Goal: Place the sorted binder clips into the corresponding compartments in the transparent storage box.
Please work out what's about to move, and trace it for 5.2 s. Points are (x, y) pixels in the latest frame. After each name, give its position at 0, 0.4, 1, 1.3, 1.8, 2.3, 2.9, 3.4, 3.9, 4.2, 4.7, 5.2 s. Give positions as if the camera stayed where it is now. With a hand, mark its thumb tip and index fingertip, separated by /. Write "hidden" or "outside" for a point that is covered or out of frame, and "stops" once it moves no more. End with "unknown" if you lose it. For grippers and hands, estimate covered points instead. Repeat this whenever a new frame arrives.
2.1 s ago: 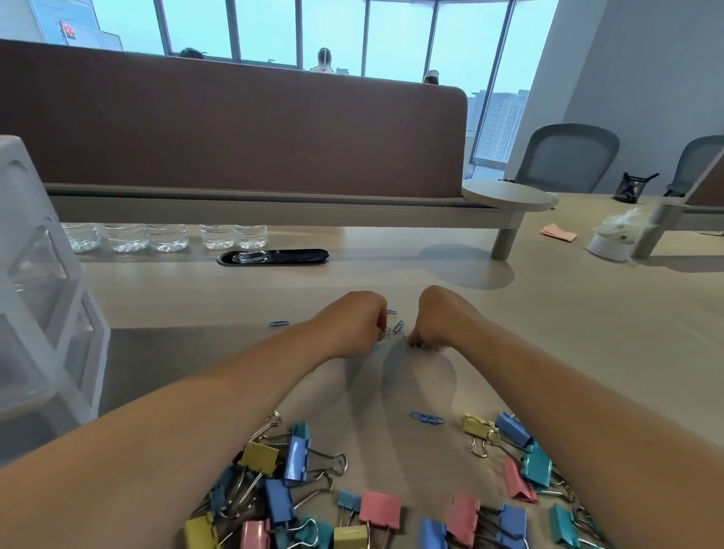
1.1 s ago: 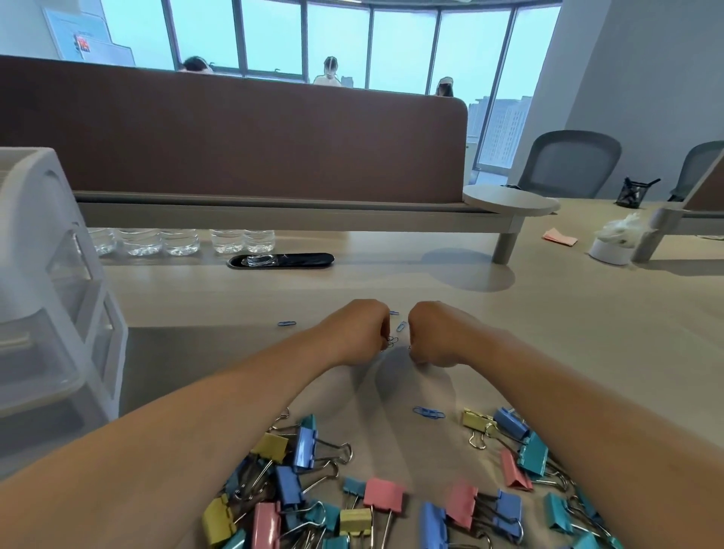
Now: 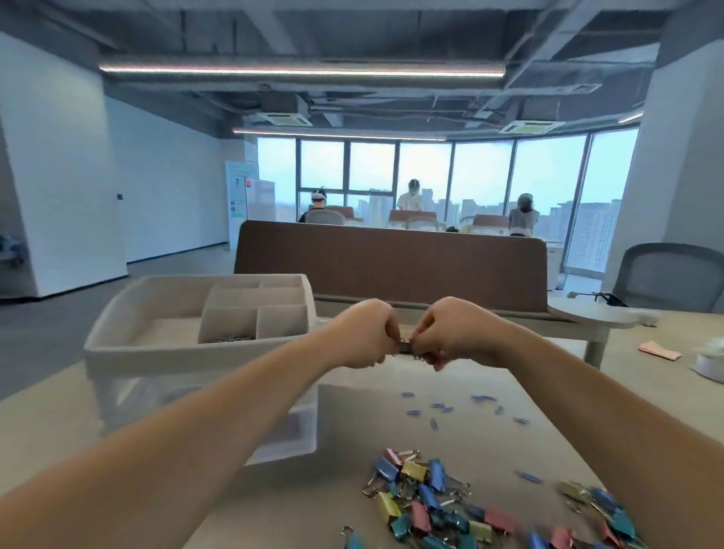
bunch of metallic paper clips: (406, 348) (273, 313) (239, 333) (236, 338) stops
bunch of blue paper clips: (443, 409) (443, 409) (443, 409) (443, 409) (443, 409) (443, 409) (443, 409) (499, 421) (498, 424) (495, 429) (478, 431) (448, 422)
left hand: (397, 342)/(392, 350) (258, 309)/(259, 314) (212, 311)/(225, 318) (210, 312)/(230, 315) (296, 324)/(298, 335) (436, 394)/(435, 404) (508, 439)/(509, 446) (482, 414)/(485, 401) (472, 410)/(489, 413) (468, 415)/(480, 429) (437, 412)/(448, 402) (438, 410)/(442, 405)
right hand: (419, 350)/(420, 357) (291, 312)/(300, 314) (242, 321)/(238, 316) (243, 326)/(240, 318) (324, 326)/(320, 334) (482, 406)/(481, 409) (528, 469)/(532, 466) (510, 426)/(521, 412) (511, 412)/(512, 416) (514, 419)/(518, 430) (513, 437)/(517, 441) (462, 422)/(462, 418)

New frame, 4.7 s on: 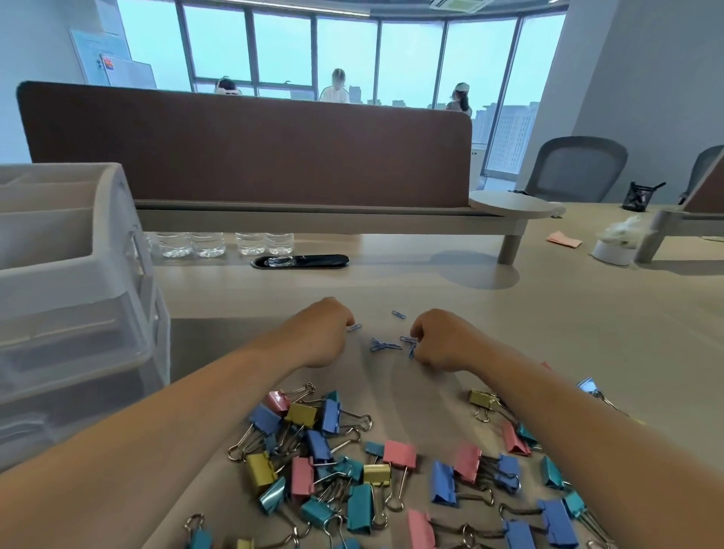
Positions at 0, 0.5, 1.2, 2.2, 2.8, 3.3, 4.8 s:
bunch of blue paper clips: (388, 344) (356, 339) (356, 342) (344, 339) (351, 345) (359, 342) (353, 347)
left hand: (338, 333)/(352, 319) (339, 331)/(346, 324) (310, 327)/(330, 326) (327, 338)/(333, 330) (332, 344)/(334, 321) (349, 341)/(352, 331) (342, 343)/(349, 340)
right hand: (423, 348)/(427, 352) (368, 340)/(369, 335) (389, 327)/(380, 333) (345, 342)/(340, 322) (362, 349)/(375, 341) (356, 350)/(358, 328) (355, 348)/(363, 346)

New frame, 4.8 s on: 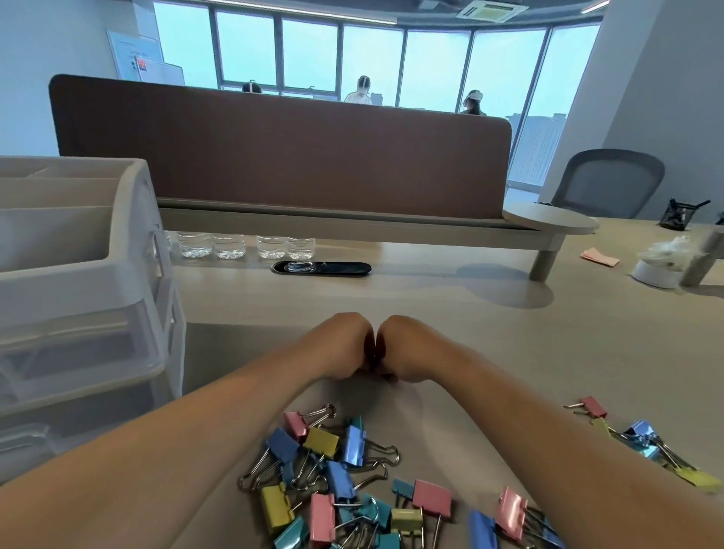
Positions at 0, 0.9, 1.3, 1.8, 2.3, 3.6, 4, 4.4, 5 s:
bunch of blue paper clips: (374, 362) (379, 366) (378, 368) (381, 365) (380, 363) (129, 210) (31, 203) hidden hidden
left hand: (364, 359)/(371, 356) (373, 353)/(372, 345) (365, 359)/(375, 351) (368, 360)/(372, 358) (367, 355)/(368, 356) (122, 210)/(122, 225) (10, 207)/(26, 229) (5, 205)/(44, 223) (291, 267)/(296, 289)
right hand: (378, 365)/(386, 364) (393, 361)/(400, 357) (384, 375)/(391, 368) (383, 376)/(395, 376) (392, 370)/(391, 373) (143, 233)/(157, 230) (63, 217)/(67, 225) (79, 220)/(75, 221) (329, 296)/(328, 304)

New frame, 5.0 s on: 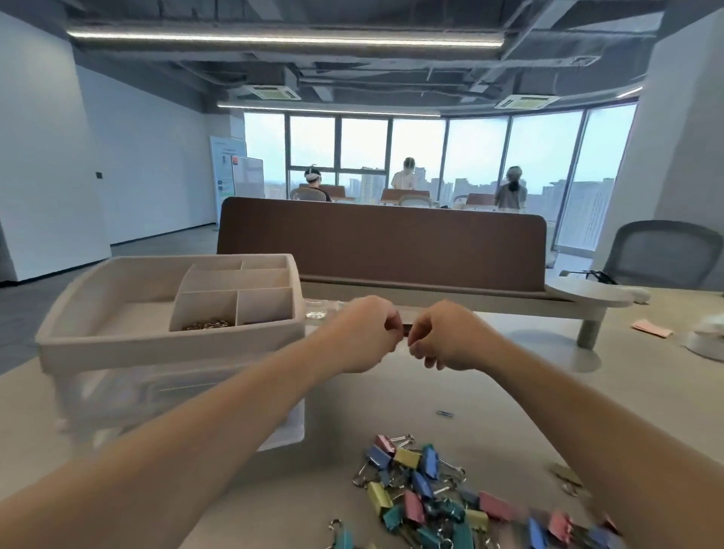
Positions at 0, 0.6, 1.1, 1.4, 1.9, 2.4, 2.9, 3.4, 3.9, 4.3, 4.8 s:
single blue paper clip: (445, 413) (440, 412) (438, 401) (404, 363) (280, 293) hidden hidden hidden hidden hidden hidden
handful of blue, yellow and pink binder clips: (404, 466) (404, 466) (404, 466) (404, 466) (404, 466) (404, 466) (400, 475) (407, 442) (434, 419) (441, 415) (447, 446)
left hand: (396, 326)/(398, 340) (426, 394)/(432, 391) (427, 392)/(433, 395) (389, 353)/(395, 366) (255, 270)/(266, 281) (263, 281)/(265, 299) (385, 457)/(386, 418) (398, 464)/(392, 445) (415, 400)/(426, 393) (412, 384)/(423, 378) (423, 428)/(418, 406)
right hand: (414, 347)/(414, 352) (440, 410)/(444, 410) (447, 401)/(450, 411) (406, 359)/(410, 363) (290, 289)/(287, 292) (289, 294)/(287, 298) (415, 455)/(409, 414) (403, 478)/(405, 431) (444, 402)/(443, 405) (459, 401)/(449, 387) (450, 426)/(444, 401)

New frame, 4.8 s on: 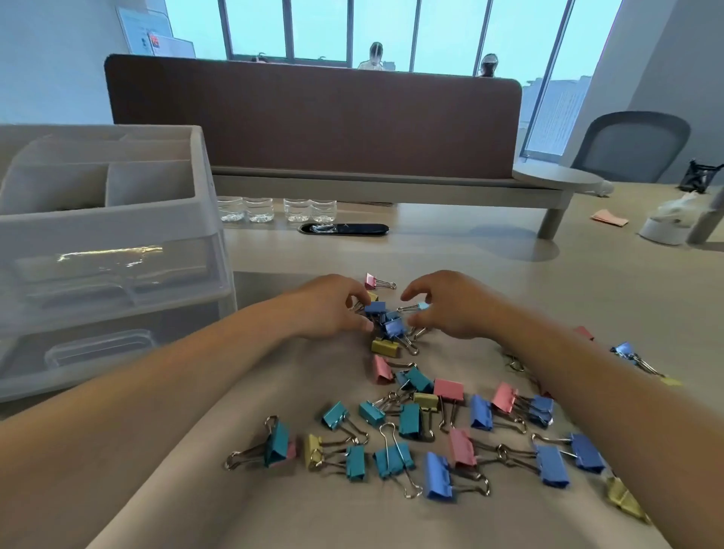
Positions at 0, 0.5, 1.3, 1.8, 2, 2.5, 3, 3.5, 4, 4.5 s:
handful of mostly teal binder clips: (387, 394) (368, 408) (370, 357) (388, 355) (387, 344) stops
handful of teal, pink and blue binder clips: (415, 435) (415, 435) (415, 435) (415, 435) (404, 434) (410, 414) (393, 313) (397, 307) (415, 304) (415, 304)
heap of assorted binder clips: (623, 354) (623, 354) (623, 354) (623, 354) (623, 354) (623, 354) (623, 354) (623, 354) (623, 354) (579, 373)
left hand: (374, 320)/(371, 301) (347, 439)/(314, 387) (349, 389)/(352, 344) (389, 362)/(371, 337) (393, 481)/(389, 371) (412, 460)/(395, 385) (388, 335)/(388, 336) (380, 293)/(382, 289) (506, 428)/(494, 361) (565, 461)/(568, 384)
right hand: (403, 317)/(399, 293) (381, 424)/(376, 346) (409, 329)/(401, 329) (404, 349)/(408, 326) (413, 429)/(403, 382) (416, 478)/(391, 396) (401, 330)/(397, 325) (410, 301)/(412, 301) (505, 351)/(500, 332) (564, 399)/(583, 333)

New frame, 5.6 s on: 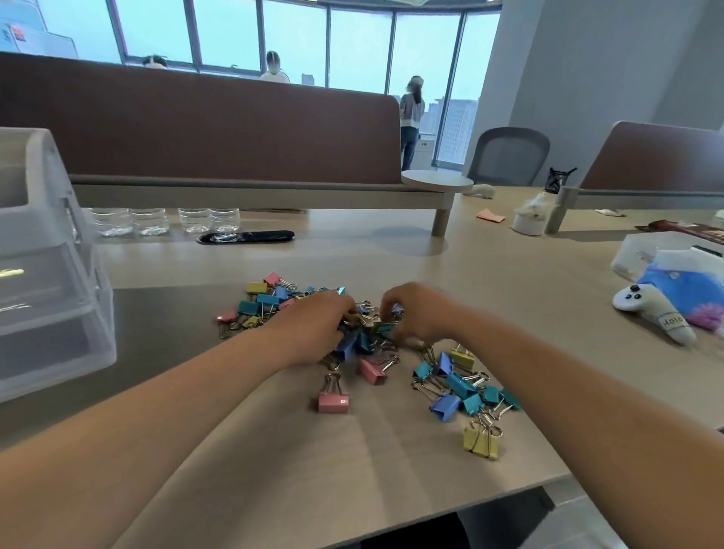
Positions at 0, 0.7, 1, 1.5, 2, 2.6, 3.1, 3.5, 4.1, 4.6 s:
heap of assorted binder clips: (368, 328) (405, 331) (411, 331) (411, 329) (378, 310) stops
handful of teal and yellow binder clips: (484, 417) (484, 417) (484, 417) (484, 417) (490, 407) (407, 358) (387, 358) (379, 365) (338, 362) (338, 359)
left hand: (340, 330)/(356, 310) (392, 345)/(385, 320) (377, 368)/(394, 346) (433, 365)/(411, 348) (503, 450)/(505, 407) (385, 360)/(407, 369) (374, 356)/(374, 340) (362, 349)/(371, 349) (317, 310)/(327, 312) (332, 339)/(335, 325)
right hand: (391, 333)/(382, 316) (413, 311)/(415, 298) (428, 391)/(425, 327) (428, 328)/(436, 309) (512, 384)/(513, 383) (419, 352)/(416, 345) (402, 333)/(406, 330) (398, 355)/(404, 358) (395, 345)/(374, 348) (357, 360)/(365, 354)

